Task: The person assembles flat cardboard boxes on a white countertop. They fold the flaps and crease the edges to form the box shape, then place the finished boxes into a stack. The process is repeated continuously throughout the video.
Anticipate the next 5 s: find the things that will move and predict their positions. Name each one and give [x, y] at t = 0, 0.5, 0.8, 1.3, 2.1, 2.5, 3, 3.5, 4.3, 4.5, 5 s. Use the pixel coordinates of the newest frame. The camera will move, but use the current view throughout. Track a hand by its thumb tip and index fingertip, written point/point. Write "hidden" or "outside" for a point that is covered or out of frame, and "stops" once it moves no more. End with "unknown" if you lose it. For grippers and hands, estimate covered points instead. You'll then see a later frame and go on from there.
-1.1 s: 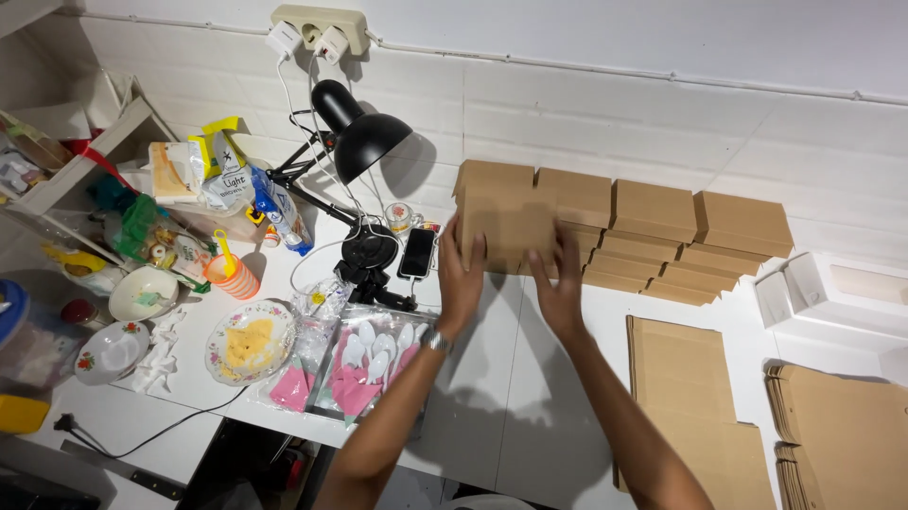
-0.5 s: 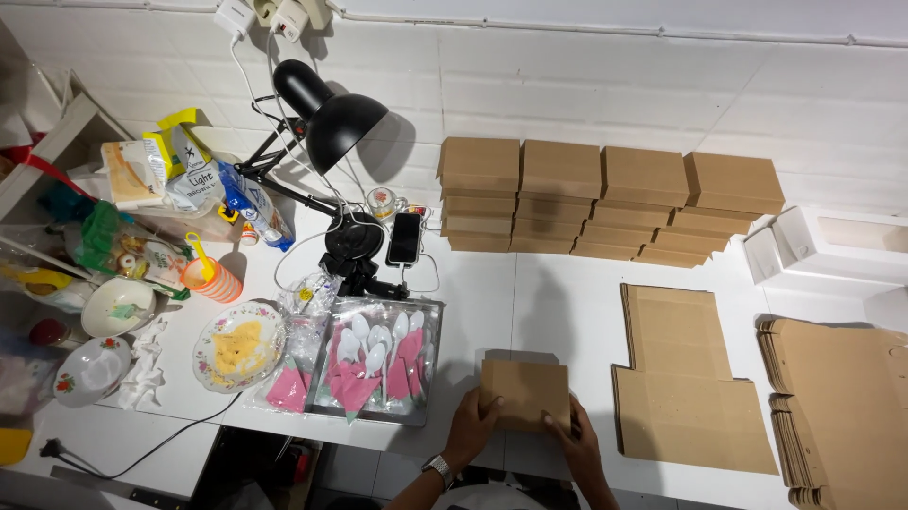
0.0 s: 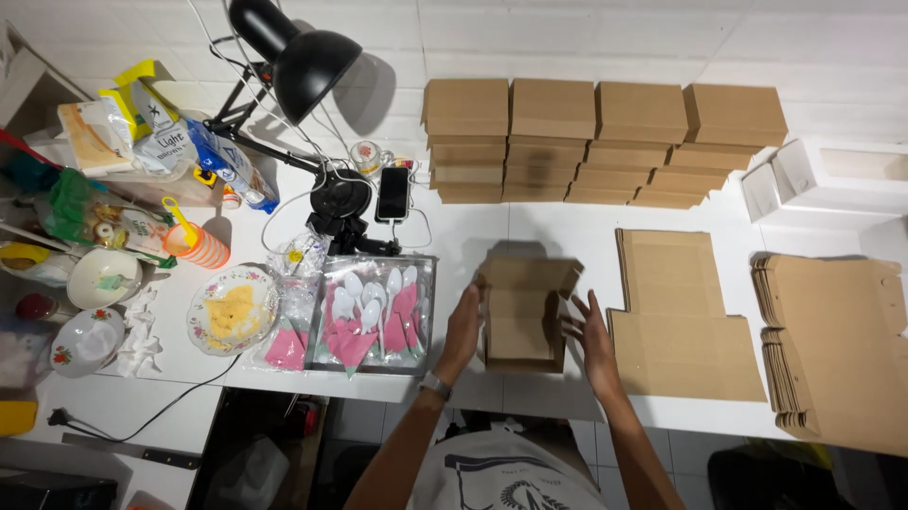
brown cardboard box: [524, 320] [525, 318] [522, 310] [522, 311] [526, 313] [527, 306] [529, 303] [523, 325] [694, 293] [701, 304] [700, 307]
left hand: [474, 279]/[478, 278] [495, 361]/[497, 356] [513, 386]/[493, 345] [521, 319]/[518, 296] [525, 265]/[524, 239] [528, 262]/[519, 231] [520, 321]/[504, 285] [493, 292]/[491, 286] [639, 254]/[637, 258] [648, 266]/[639, 263] [641, 263]/[625, 257]
right hand: [593, 318]/[591, 291] [521, 385]/[533, 348] [529, 369]/[538, 335] [522, 321]/[523, 292] [526, 263]/[529, 239] [522, 260]/[540, 234] [531, 333]/[549, 302] [546, 397]/[530, 386] [742, 384]/[712, 357] [725, 378]/[708, 363] [705, 384]/[704, 372]

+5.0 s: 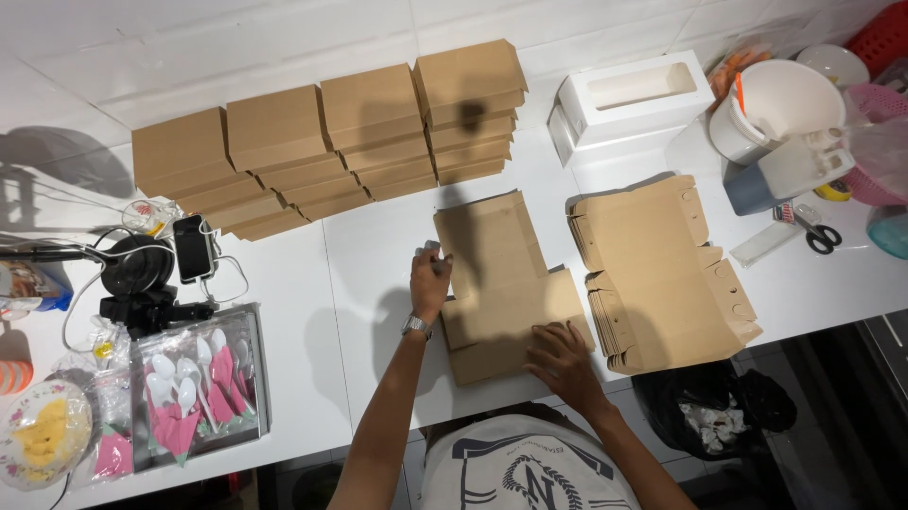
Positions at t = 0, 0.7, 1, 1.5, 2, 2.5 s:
left hand: [448, 258]/[436, 253] [457, 338]/[441, 323] [466, 336]/[442, 304] [489, 337]/[471, 304] [496, 284]/[481, 255] [486, 185]/[455, 162]
right hand: [527, 364]/[526, 351] [549, 324]/[569, 296] [545, 317]/[565, 286] [536, 318]/[543, 287] [497, 282]/[507, 248] [546, 128]/[544, 120]

